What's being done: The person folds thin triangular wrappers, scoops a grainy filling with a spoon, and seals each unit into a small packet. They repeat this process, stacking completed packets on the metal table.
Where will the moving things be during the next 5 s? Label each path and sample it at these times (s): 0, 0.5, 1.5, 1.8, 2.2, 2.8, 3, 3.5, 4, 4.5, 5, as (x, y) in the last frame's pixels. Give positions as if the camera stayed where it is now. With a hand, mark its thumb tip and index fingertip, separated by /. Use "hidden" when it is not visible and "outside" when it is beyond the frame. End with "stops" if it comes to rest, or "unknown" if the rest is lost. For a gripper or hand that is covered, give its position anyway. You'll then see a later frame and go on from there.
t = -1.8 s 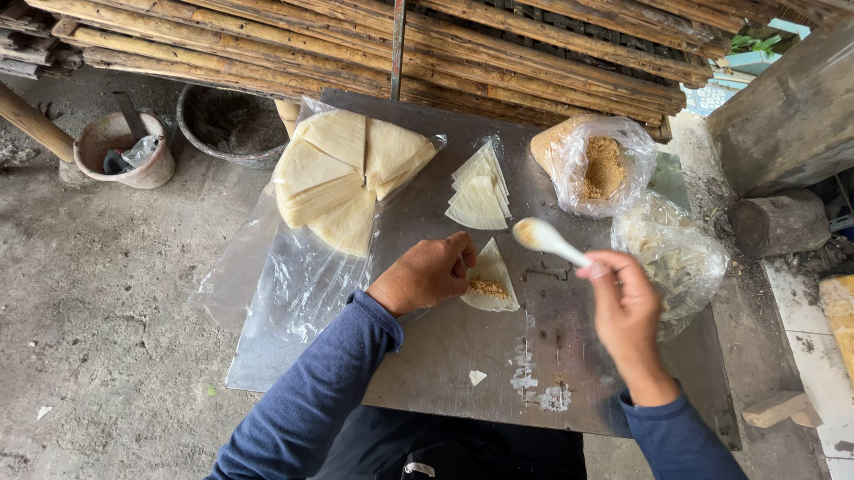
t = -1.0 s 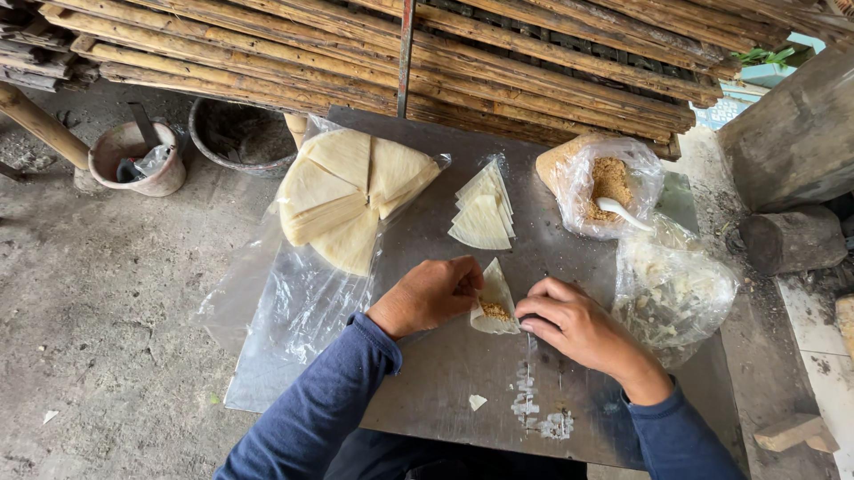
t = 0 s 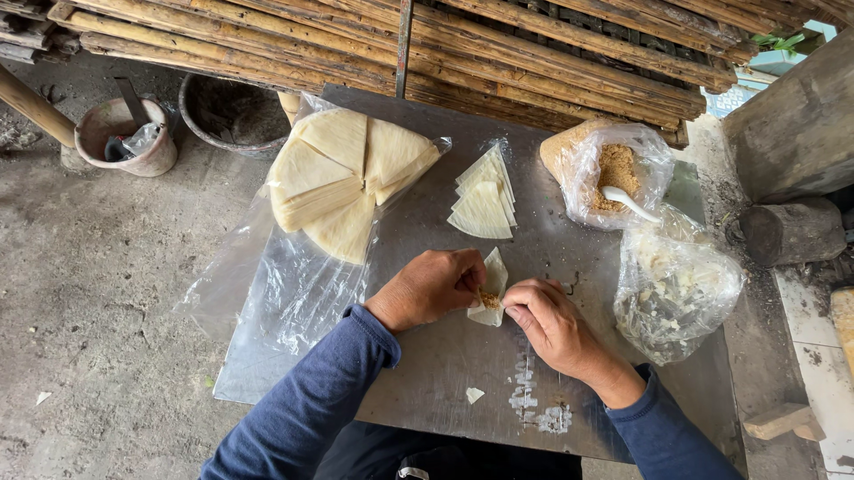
thin triangular wrapper: (488, 292) (488, 291) (493, 281) (488, 284) (491, 281) (493, 277) (491, 277) (494, 271) stops
left hand: (477, 297)/(477, 280) (476, 298)/(478, 287) (481, 308)/(482, 298) (479, 326)/(484, 299) (482, 290)/(487, 281) (482, 276)/(479, 266) (482, 275)/(475, 259) (486, 286)/(488, 277) (479, 284)/(480, 272) (483, 278)/(482, 272) (487, 271)/(482, 263)
right hand: (510, 309)/(511, 302) (495, 312)/(500, 302) (493, 329)/(494, 306) (495, 313)/(492, 299) (502, 294)/(499, 284) (504, 283)/(506, 275) (502, 284)/(508, 277) (493, 300)/(496, 286) (497, 294)/(504, 276) (494, 290)/(498, 274) (495, 284)/(496, 274)

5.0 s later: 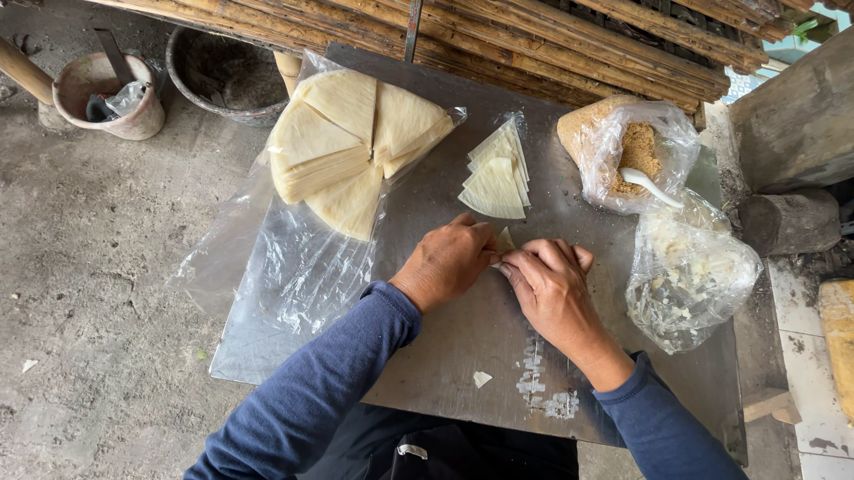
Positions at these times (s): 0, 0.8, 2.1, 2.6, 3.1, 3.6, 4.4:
left hand: (493, 255)/(488, 247) (495, 249)/(486, 239) (487, 243)/(495, 222) (482, 257)/(495, 246) (491, 249)/(496, 231) (500, 244)/(496, 229) (474, 212)/(460, 201)
right hand: (502, 269)/(503, 259) (503, 263)/(509, 254) (513, 256)/(511, 233) (514, 280)/(511, 250) (525, 276)/(511, 247) (512, 257)/(516, 226) outside

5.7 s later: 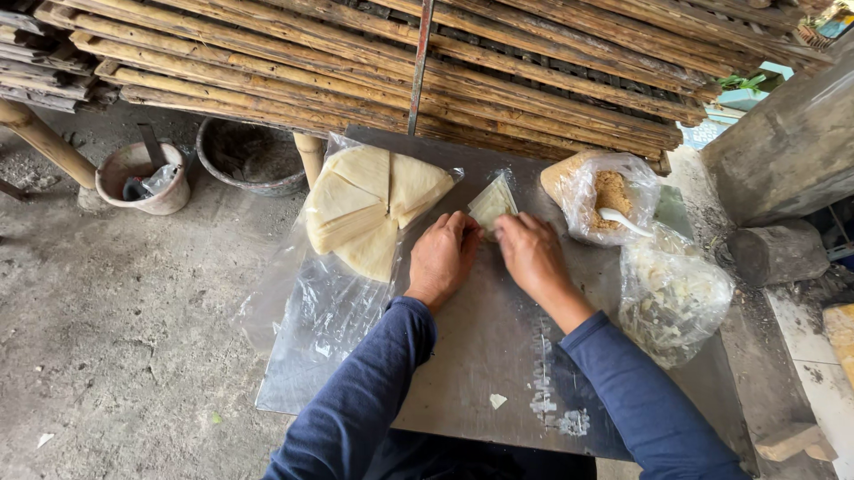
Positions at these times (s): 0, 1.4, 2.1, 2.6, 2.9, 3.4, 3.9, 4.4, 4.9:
white plastic spoon: (623, 221) (623, 221) (620, 216) (616, 214) (619, 214) (625, 216) (528, 313) (525, 317) (524, 320)
thin triangular wrapper: (490, 211) (506, 299) (514, 316) stops
left hand: (480, 232)/(469, 229) (488, 244)/(483, 243) (491, 322)/(482, 304) (495, 322)/(485, 308) (493, 320)/(485, 307) (487, 322)/(477, 307) (481, 322)/(474, 308) stops
right hand: (495, 234)/(496, 225) (509, 332)/(504, 317) (632, 229)/(630, 213) (635, 225)/(639, 220) (645, 220)/(643, 221) (655, 234)/(648, 230) (565, 326)/(557, 316) (567, 339)/(555, 319) (563, 342)/(559, 325)

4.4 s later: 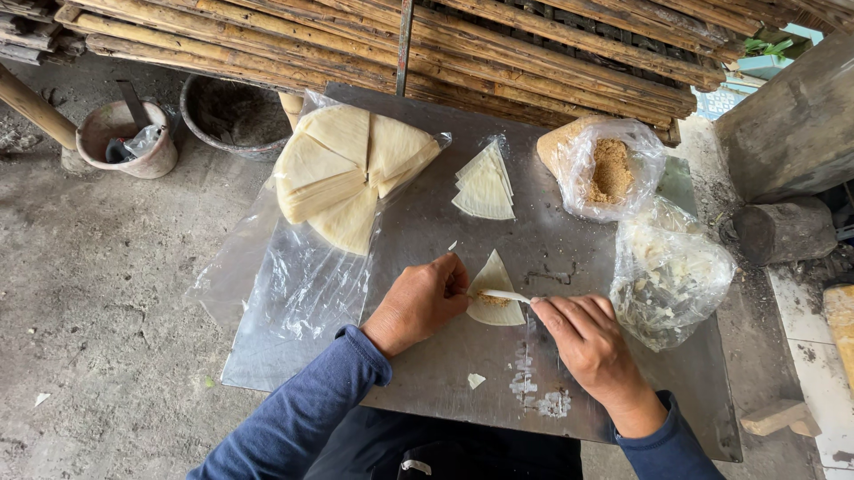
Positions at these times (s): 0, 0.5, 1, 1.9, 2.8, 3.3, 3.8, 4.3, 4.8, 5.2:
white plastic spoon: (507, 296) (506, 299) (629, 188) (606, 184) stops
thin triangular wrapper: (494, 295) (493, 295) (493, 295) (494, 291) (490, 289) (491, 283) stops
left hand: (462, 300)/(457, 287) (460, 298)/(459, 284) (465, 299)/(463, 288) (478, 302)/(473, 288) (480, 305)/(479, 298) (482, 309)/(481, 299) (484, 315)/(481, 297) (480, 317)/(482, 298) (484, 304)/(490, 290) (487, 287)/(488, 278)
right hand: (550, 319)/(538, 298) (546, 322)/(542, 304) (658, 213)/(658, 204) (521, 315)/(520, 307) (508, 313)/(497, 302) (503, 319)/(498, 309) (500, 320)/(499, 306) (500, 312)/(499, 297) (504, 305)/(503, 293) (505, 294)/(502, 288)

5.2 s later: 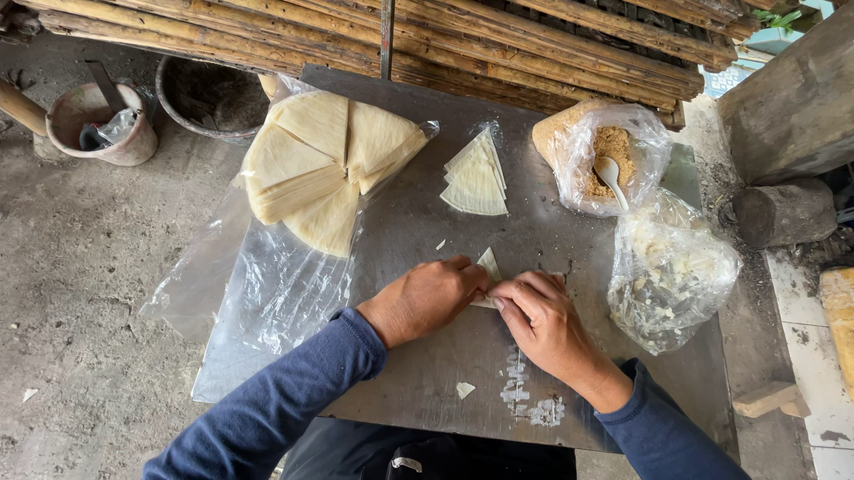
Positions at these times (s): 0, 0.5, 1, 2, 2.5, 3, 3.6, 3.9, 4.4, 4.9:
thin triangular wrapper: (487, 285) (493, 285) (491, 282) (492, 277) (491, 275) (489, 273) (490, 271) (491, 266) (491, 256) (497, 250)
left hand: (479, 294)/(481, 283) (487, 290)/(478, 280) (482, 307)/(481, 292) (480, 289)/(480, 272) (479, 288)/(478, 279) (476, 279)/(474, 269) (478, 275)/(476, 264) (484, 276)/(477, 262) (464, 263)/(478, 244) (482, 255)/(476, 240)
right hand: (500, 301)/(496, 294) (504, 307)/(499, 295) (495, 309)/(494, 299) (494, 304)/(497, 295) (489, 302)/(495, 287) (491, 295)/(495, 280) (495, 289)/(498, 278) (500, 282)/(499, 268) (520, 277)/(500, 242) (512, 261)/(503, 232)

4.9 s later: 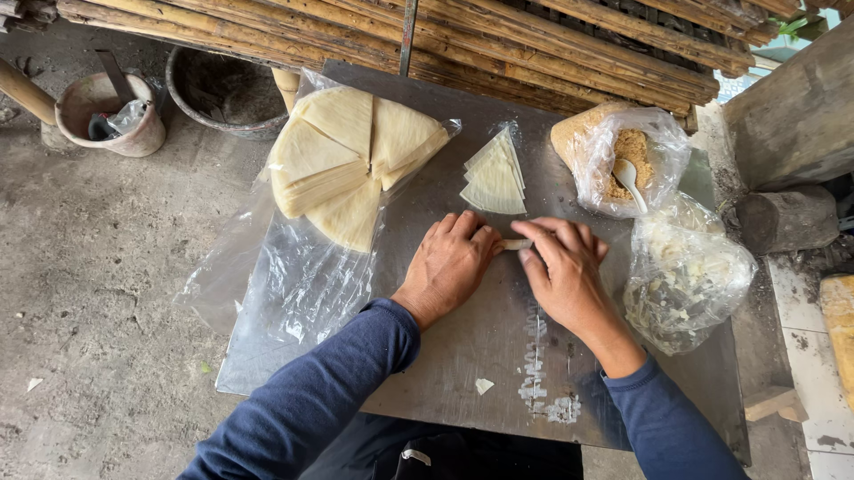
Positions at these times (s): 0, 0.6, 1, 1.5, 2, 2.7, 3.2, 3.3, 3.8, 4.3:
thin triangular wrapper: (514, 244) (541, 307) (464, 417) hidden hidden hidden hidden hidden hidden hidden
thin triangular wrapper: hidden hidden (494, 178) (494, 178) (497, 170) (535, 149) (548, 203) (506, 264) (502, 286) (502, 286)
left hand: (500, 249)/(493, 235) (483, 231)/(481, 218) (470, 204)/(451, 189) (474, 191)/(465, 187) (486, 190)/(477, 174) (482, 195)/(475, 180) (481, 191)/(478, 180) (481, 191)/(477, 180) (482, 240)/(471, 233) (478, 285)/(463, 273)
right hand: (528, 255)/(520, 227) (563, 326)/(549, 299) (480, 423)/(481, 416) outside/(471, 474) (487, 217)/(501, 186) (560, 128)/(555, 123) (560, 219)/(552, 210) (505, 278)/(496, 271) (558, 282)/(557, 268) (624, 205)/(647, 191)

